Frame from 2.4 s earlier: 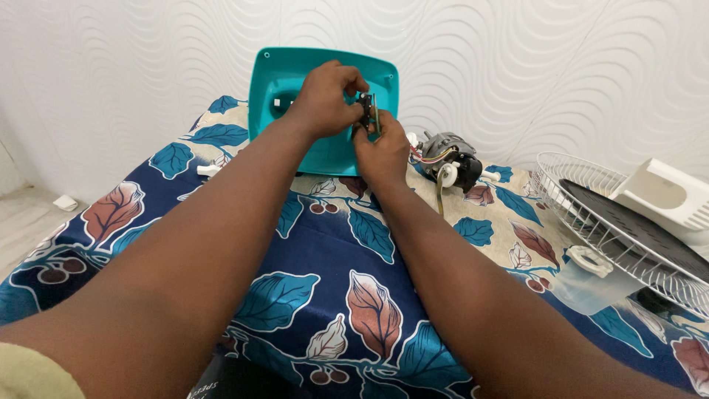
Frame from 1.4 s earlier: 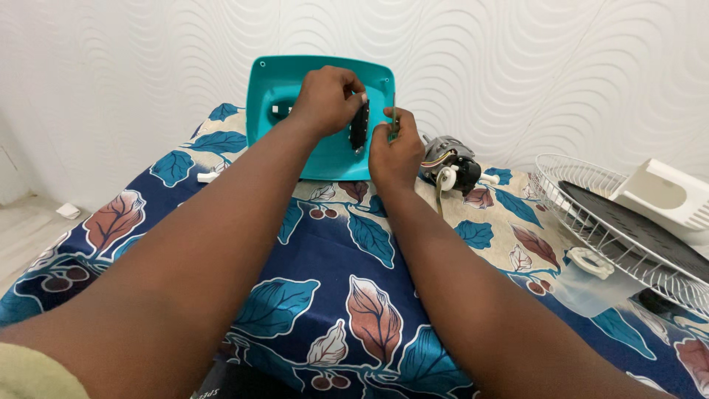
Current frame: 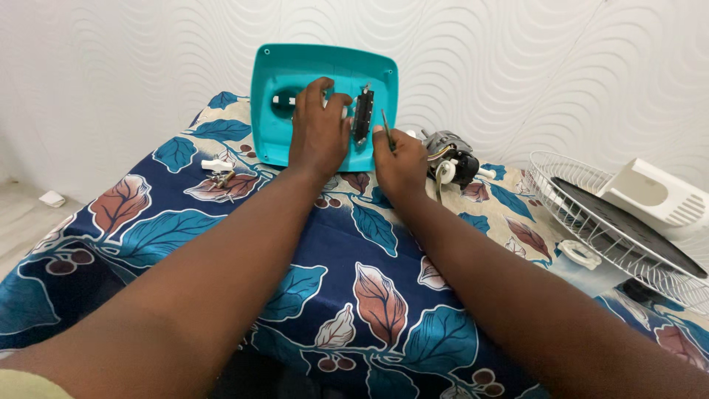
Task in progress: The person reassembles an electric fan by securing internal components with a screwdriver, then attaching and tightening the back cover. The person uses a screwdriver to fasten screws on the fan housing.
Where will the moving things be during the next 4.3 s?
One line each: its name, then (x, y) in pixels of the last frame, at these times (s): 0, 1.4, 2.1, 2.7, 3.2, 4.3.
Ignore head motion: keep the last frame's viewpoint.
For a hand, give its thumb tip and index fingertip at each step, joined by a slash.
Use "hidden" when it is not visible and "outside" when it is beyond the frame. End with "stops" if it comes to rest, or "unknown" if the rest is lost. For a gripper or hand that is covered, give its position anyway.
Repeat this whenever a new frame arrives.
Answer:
green-handled screwdriver: (389, 135) (366, 179) (365, 188) (342, 194) (324, 199) (324, 199)
left hand: (349, 123)/(349, 101) (363, 177)/(351, 177) (358, 201)/(346, 192) (347, 186)/(324, 183) (310, 161)/(309, 165) (423, 150)/(421, 138)
right hand: (377, 130)/(380, 155) (369, 142)/(366, 169) (387, 185)/(378, 178) (389, 182)/(386, 169) (379, 184)/(374, 170) (409, 150)/(411, 153)

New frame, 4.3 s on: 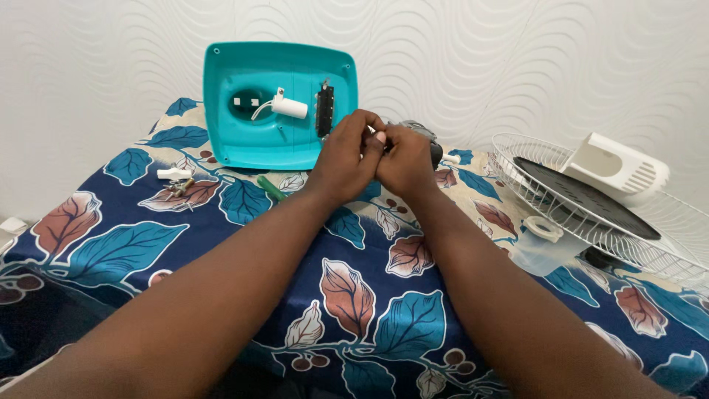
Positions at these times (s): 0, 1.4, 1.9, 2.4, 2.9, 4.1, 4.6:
black vented cover plate: (585, 197) (571, 180) (566, 142) (469, 135) (412, 135) (290, 98) (279, 99)
left hand: (380, 137)/(377, 125) (557, 177)/(543, 185) (555, 107)/(546, 144) (413, 118)/(419, 125) (333, 131)/(332, 130) (224, 86)/(210, 88) (194, 96)/(190, 91)
right hand: (368, 138)/(371, 141) (566, 203)/(588, 204) (564, 153)/(572, 144) (459, 142)/(486, 126) (445, 142)/(500, 113) (349, 110)/(374, 93) (341, 128)/(366, 95)

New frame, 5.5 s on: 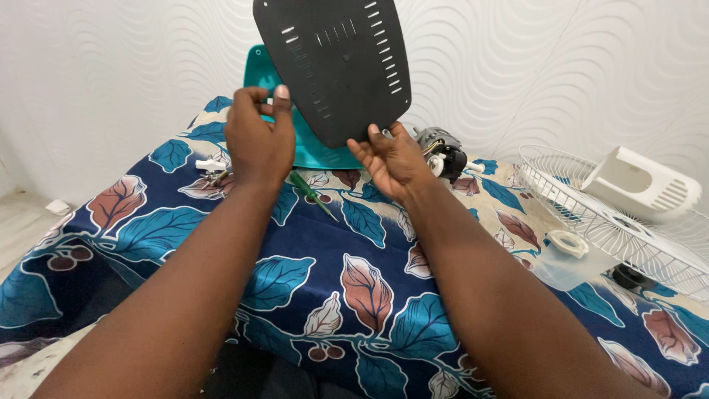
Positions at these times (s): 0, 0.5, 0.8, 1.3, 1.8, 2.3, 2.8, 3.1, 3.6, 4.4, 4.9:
black vented cover plate: (335, 62) (328, 97) (336, 99) (346, 67) (325, 94) (315, 108) (311, 106) (308, 104) (308, 102) (314, 105) (314, 106)
teal fan base housing: (301, 133) (301, 133) (301, 133) (301, 133) (301, 133) (301, 133) (301, 133) (376, 58) hidden hidden hidden
left hand: (282, 95)/(266, 99) (254, 81)/(255, 68) (265, 80)/(258, 79) (288, 100)/(280, 95) (250, 100)/(245, 96) (244, 103)/(239, 104) (249, 99)/(233, 93) (242, 96)/(229, 84) (249, 92)/(223, 76) (257, 94)/(241, 96) (261, 99)/(243, 97)
right hand: (371, 126)/(371, 120) (375, 112)/(394, 98) (386, 120)/(394, 111) (388, 117)/(386, 114) (377, 132)/(389, 117) (372, 138)/(386, 111) (368, 140)/(389, 110) (365, 137)/(370, 118) (377, 127)/(384, 127) (365, 140)/(372, 123) (364, 150)/(369, 139)

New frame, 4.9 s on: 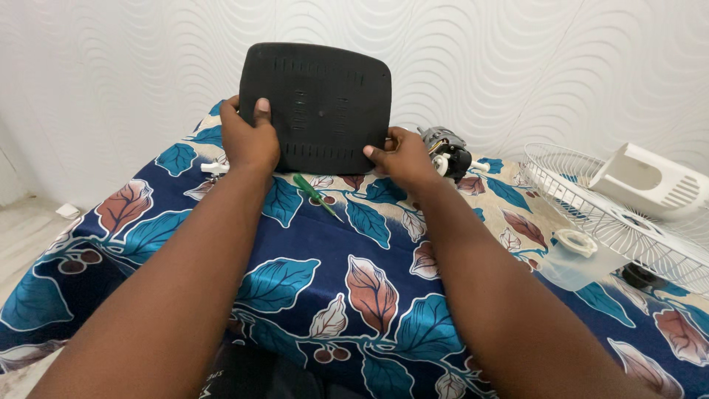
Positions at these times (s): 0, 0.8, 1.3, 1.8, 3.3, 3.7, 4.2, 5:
black vented cover plate: (316, 109) (315, 108) (316, 109) (313, 105) (308, 89) (316, 104) stops
left hand: (263, 102)/(246, 100) (256, 81)/(237, 103) (258, 60)/(252, 102) (246, 60)/(254, 106) (257, 60)/(251, 89) (274, 70)/(257, 100) stops
right hand: (366, 151)/(371, 140) (364, 169)/(368, 170) (372, 128)/(373, 130) (387, 114)/(389, 116) (377, 130)/(369, 137) (404, 138)/(398, 124) (399, 138)/(400, 121) (391, 133)/(397, 115)

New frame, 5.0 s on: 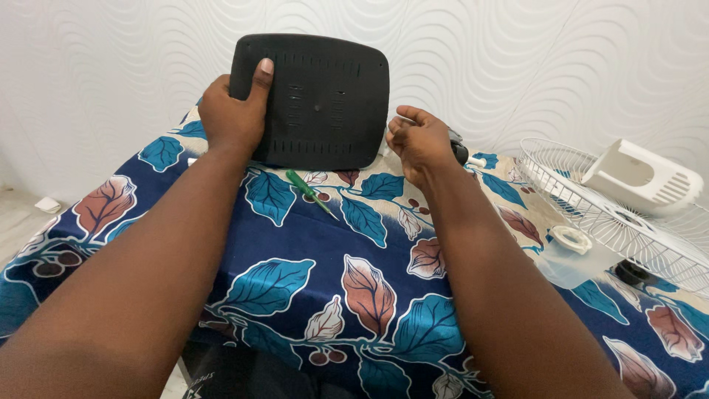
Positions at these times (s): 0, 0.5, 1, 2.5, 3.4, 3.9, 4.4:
right hand: (390, 129)/(397, 110) (396, 119)/(396, 120) (402, 117)/(404, 119) (382, 68)/(393, 65) (384, 63)/(385, 66) (383, 62)/(376, 64) (367, 98)/(394, 74)

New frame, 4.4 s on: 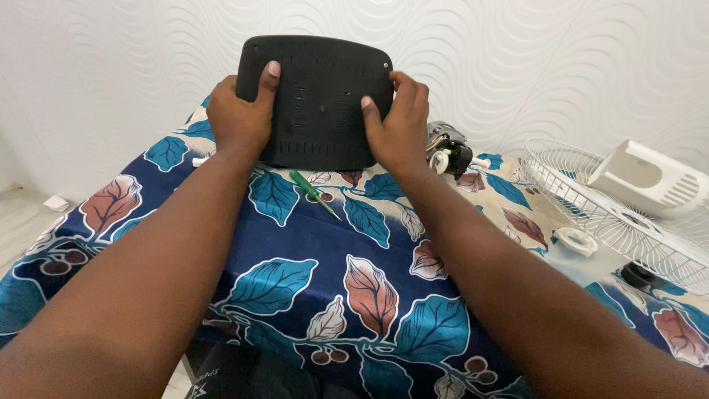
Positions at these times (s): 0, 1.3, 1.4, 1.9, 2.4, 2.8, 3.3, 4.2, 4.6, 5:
green-handled screwdriver: (312, 192) (401, 88) (408, 88) (423, 90) (421, 90) (416, 91) (421, 93) (416, 93) (420, 95) (414, 92)
left hand: (277, 67)/(259, 95) (286, 71)/(252, 81) (286, 73)/(252, 84) (287, 73)/(255, 86) (286, 74)/(255, 89) stops
right hand: (368, 101)/(394, 76) (396, 93)/(413, 90) (399, 97)/(417, 78) (412, 86)/(422, 86) (414, 88)/(423, 82) (419, 82)/(419, 111) (411, 82)/(424, 95) (405, 89)/(421, 100) (411, 85)/(420, 106) (407, 88)/(420, 97)

